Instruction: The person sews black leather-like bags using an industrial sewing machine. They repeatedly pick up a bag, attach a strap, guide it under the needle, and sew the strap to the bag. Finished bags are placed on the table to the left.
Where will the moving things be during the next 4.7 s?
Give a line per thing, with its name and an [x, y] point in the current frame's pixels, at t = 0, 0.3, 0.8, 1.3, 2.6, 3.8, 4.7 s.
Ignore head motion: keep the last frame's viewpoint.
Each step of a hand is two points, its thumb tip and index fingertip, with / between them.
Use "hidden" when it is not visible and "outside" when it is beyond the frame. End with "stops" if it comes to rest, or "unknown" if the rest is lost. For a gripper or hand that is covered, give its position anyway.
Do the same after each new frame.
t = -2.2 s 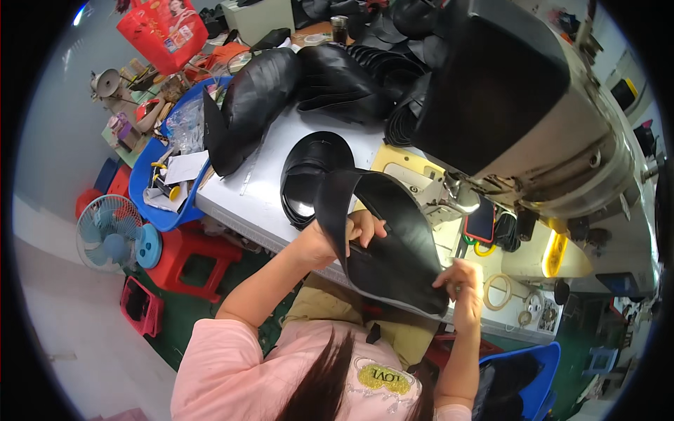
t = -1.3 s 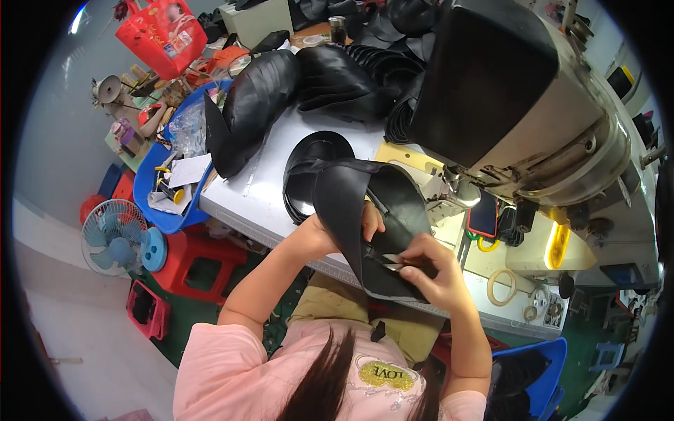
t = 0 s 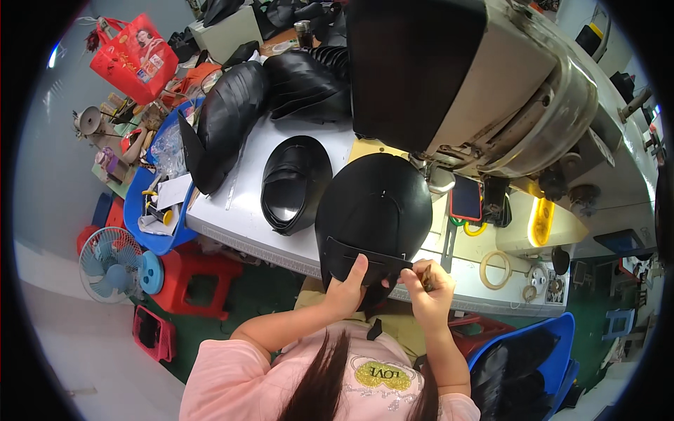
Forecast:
black leather shoe upper: [373, 221] [379, 221] [381, 225] [393, 250] [392, 252] [395, 236] [420, 219]
small thread snips: [427, 278] [431, 272] [429, 264] [443, 258] hidden hidden [465, 214]
left hand: [361, 251]/[382, 256] [359, 253]/[385, 258] [359, 254]/[380, 253] [376, 305]/[385, 306] [373, 285]/[387, 274] [373, 279]/[385, 268] [406, 189]/[415, 184]
right hand: [408, 272]/[411, 274] [405, 270]/[410, 279] [401, 276]/[414, 237] [401, 277]/[404, 245] [400, 272]/[402, 249] [403, 261]/[407, 231] [447, 206]/[457, 212]

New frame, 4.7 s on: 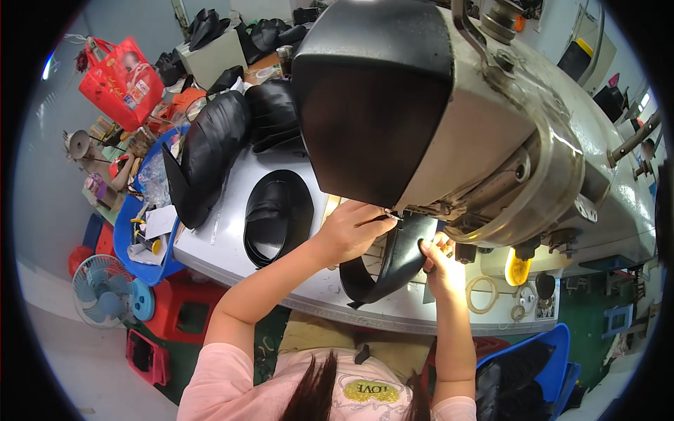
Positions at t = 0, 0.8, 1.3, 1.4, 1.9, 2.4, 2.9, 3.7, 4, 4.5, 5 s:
black leather shoe upper: [398, 256] [400, 247] [399, 247] [398, 246] [402, 250] [402, 249] [404, 252] [404, 251] [402, 251] [390, 250] [354, 252]
small thread snips: [444, 247] hidden hidden hidden hidden hidden hidden hidden hidden [522, 306] [459, 300]
left hand: [383, 227]/[392, 223] [380, 211]/[385, 211] [380, 210]/[384, 210] [379, 210]/[383, 210] [380, 213]/[387, 212] [379, 211]/[386, 209] [382, 223]/[390, 221] [380, 223]/[387, 221] [380, 215]/[387, 215] [373, 231]/[375, 229] [332, 273]/[335, 271]
right hand: [425, 241]/[436, 246] [441, 243]/[442, 243] unknown

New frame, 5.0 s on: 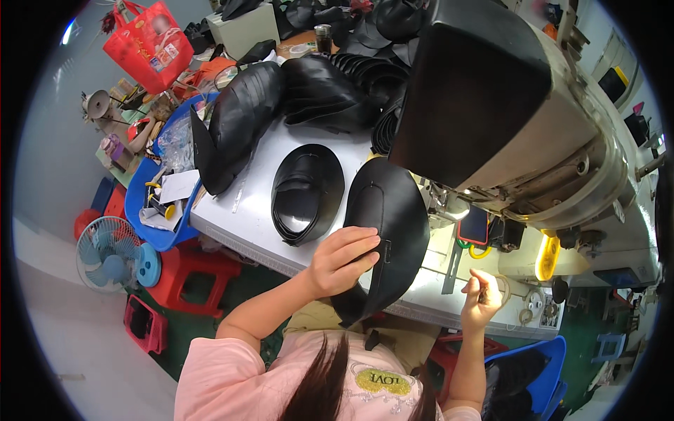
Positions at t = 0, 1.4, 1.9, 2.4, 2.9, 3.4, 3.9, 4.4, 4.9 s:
black leather shoe upper: [385, 234] [335, 269] [305, 187] stops
black leather shoe upper: [229, 132] [229, 132] [229, 132] [229, 132] [217, 139] [264, 211] [373, 257] [397, 256] [397, 258]
black leather strap: [452, 268] [452, 268] [452, 268] [452, 268] [452, 268] [451, 272] [468, 288] [396, 307] [393, 311]
small thread snips: [479, 293] [361, 238] [415, 278] [418, 293] [460, 274] [459, 270] [483, 289] [416, 302] [412, 301]
left hand: [366, 252]/[371, 250] [334, 248]/[334, 239] [298, 202]/[307, 189] [183, 183]/[187, 180] [191, 159]/[196, 153] [194, 233]/[210, 200] [366, 270]/[370, 269] [389, 269]/[396, 286] [400, 279]/[401, 283]
right hand: [471, 279]/[472, 270] [362, 242]/[371, 236] [407, 276]/[418, 276] [410, 293]/[421, 284] [454, 271]/[459, 274] [450, 266]/[456, 266] [467, 283]/[465, 284] [399, 296]/[401, 308] [397, 299]/[399, 311]

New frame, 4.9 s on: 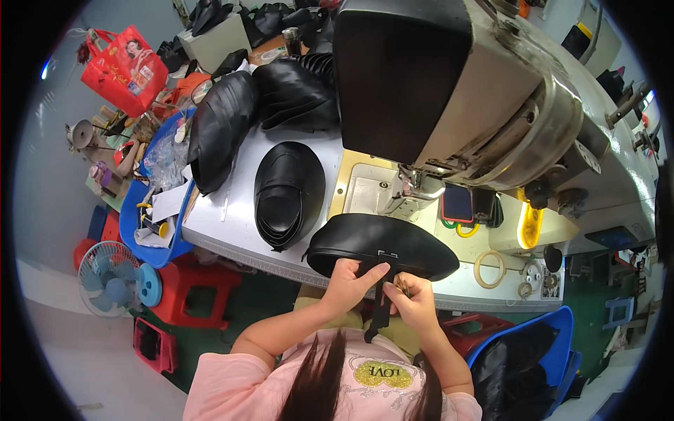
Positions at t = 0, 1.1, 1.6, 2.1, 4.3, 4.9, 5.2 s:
black leather shoe upper: [381, 244] [365, 242] [371, 228] [393, 241] hidden hidden hidden
black leather strap: [381, 297] [347, 282] [350, 239] [363, 242] hidden hidden hidden
small thread snips: [402, 285] [421, 247] [421, 225] [441, 229] hidden [640, 268] [640, 270]
left hand: [386, 265]/[388, 269] [373, 263]/[372, 257] [372, 244]/[372, 229] [382, 228]/[382, 224] unknown
right hand: [386, 285]/[390, 297] [384, 263]/[384, 247] [383, 240]/[386, 220] [410, 233]/[411, 230] [646, 234]/[649, 232] [638, 258]/[639, 255] [558, 278]/[557, 266]

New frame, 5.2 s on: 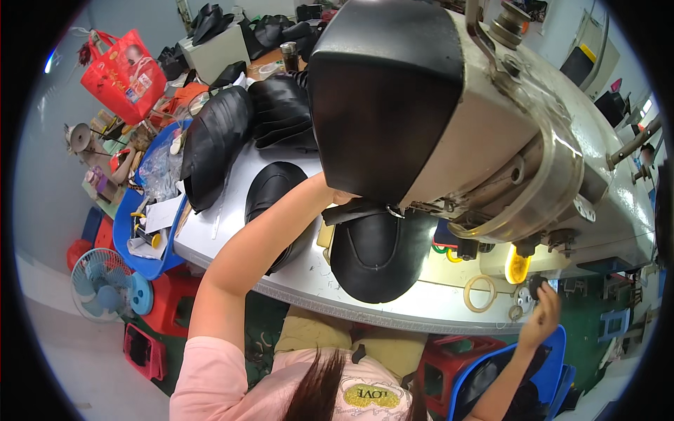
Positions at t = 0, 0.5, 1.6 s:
black leather shoe upper: hidden [375, 261] [396, 260]
black leather strap: hidden [359, 223] [355, 246]
right hand: [547, 302]/[547, 290] [618, 286]/[623, 279] [540, 303]/[537, 291]

